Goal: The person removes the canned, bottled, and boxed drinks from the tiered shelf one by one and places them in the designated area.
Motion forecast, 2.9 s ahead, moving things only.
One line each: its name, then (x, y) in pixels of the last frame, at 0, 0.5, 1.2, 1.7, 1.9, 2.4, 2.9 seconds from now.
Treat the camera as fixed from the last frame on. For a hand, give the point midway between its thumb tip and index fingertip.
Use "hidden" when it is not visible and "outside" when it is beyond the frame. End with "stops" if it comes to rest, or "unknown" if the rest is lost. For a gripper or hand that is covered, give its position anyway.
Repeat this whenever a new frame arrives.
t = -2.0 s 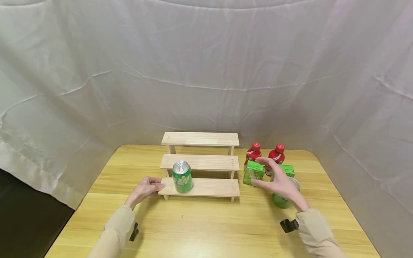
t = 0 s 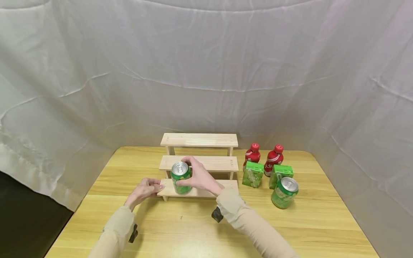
green soda can: (181, 178) (181, 178) (200, 179) (229, 180) (241, 179) (253, 183) (253, 188)
right hand: (180, 172) (181, 173) (199, 175) (231, 174) (243, 173) (255, 176) (255, 181)

